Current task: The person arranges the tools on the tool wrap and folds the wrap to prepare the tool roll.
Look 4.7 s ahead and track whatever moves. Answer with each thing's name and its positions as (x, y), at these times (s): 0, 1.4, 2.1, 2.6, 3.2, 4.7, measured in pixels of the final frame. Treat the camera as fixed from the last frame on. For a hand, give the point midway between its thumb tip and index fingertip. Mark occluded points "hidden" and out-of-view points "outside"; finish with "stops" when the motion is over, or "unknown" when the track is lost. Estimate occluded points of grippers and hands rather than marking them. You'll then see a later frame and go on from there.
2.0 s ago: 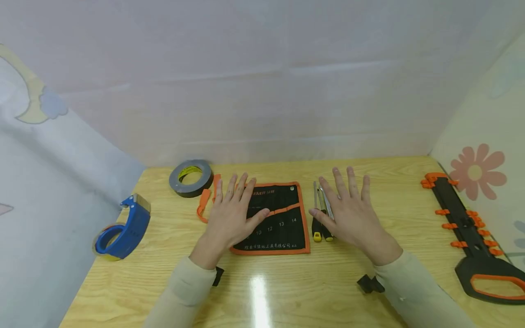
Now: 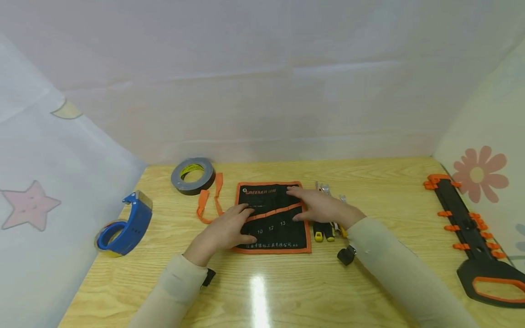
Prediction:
left hand: (248, 225) (252, 212) (248, 230) (248, 227) (251, 218) (249, 222)
right hand: (282, 205) (289, 216) (284, 202) (286, 207) (289, 214) (283, 207)

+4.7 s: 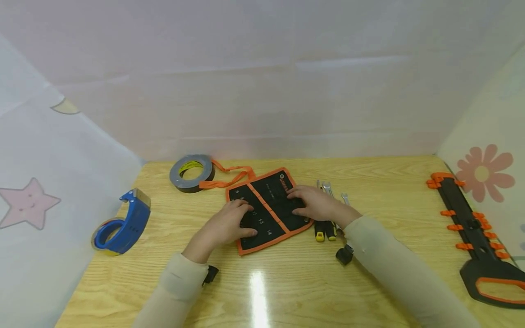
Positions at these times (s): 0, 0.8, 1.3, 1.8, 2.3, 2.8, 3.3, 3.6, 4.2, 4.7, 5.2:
black and yellow flathead screwdriver: (319, 227) (319, 227) (319, 227) (319, 227) (319, 227) (319, 227) (314, 212) (313, 211) (311, 210) (314, 206) (322, 202)
right hand: (283, 206) (287, 216) (290, 217) (288, 218) (297, 210) (312, 216) (310, 224) (310, 222) (311, 220) (314, 216) (320, 212)

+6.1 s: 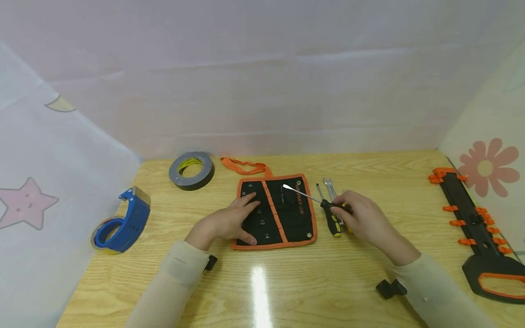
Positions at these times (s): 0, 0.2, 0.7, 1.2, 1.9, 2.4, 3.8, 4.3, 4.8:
black and yellow flathead screwdriver: (326, 204) (325, 206) (326, 210) (327, 219) (328, 228) (322, 229) (299, 227) (293, 228) (290, 229)
right hand: (325, 208) (325, 208) (327, 211) (328, 218) (329, 226) (325, 230) (302, 227) (296, 227) (292, 230)

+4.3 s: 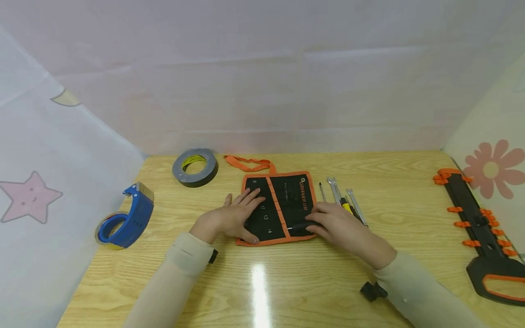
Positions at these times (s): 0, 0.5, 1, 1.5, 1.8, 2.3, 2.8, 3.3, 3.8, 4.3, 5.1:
right hand: (300, 226) (296, 229) (297, 229) (295, 226) (296, 227) (295, 227) (293, 228) (293, 227) (293, 228) (288, 228) (293, 230)

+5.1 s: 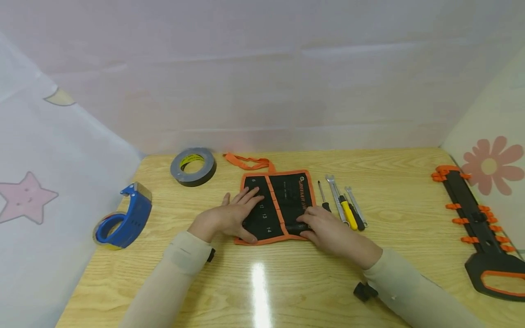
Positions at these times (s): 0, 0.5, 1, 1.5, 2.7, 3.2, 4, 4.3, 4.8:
black and yellow Phillips screwdriver: (326, 206) (326, 206) (326, 206) (327, 209) (328, 203) (319, 212) (308, 213) (301, 213) (294, 213)
right hand: (292, 229) (306, 219) (324, 224) (324, 225) (332, 209) (322, 212) (314, 213) (307, 214) (299, 214)

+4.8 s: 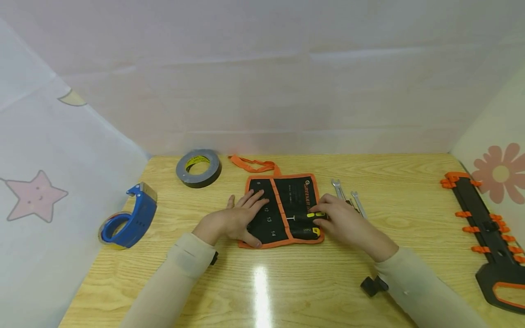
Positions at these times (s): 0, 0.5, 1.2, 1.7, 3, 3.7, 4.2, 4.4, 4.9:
large silver combination wrench: (340, 194) (340, 194) (340, 194) (340, 194) (343, 205) (344, 203) (344, 199) (343, 196) (336, 192)
right hand: (305, 218) (301, 218) (298, 220) (312, 212) (334, 207) (340, 207) (339, 201) (334, 195) (331, 191)

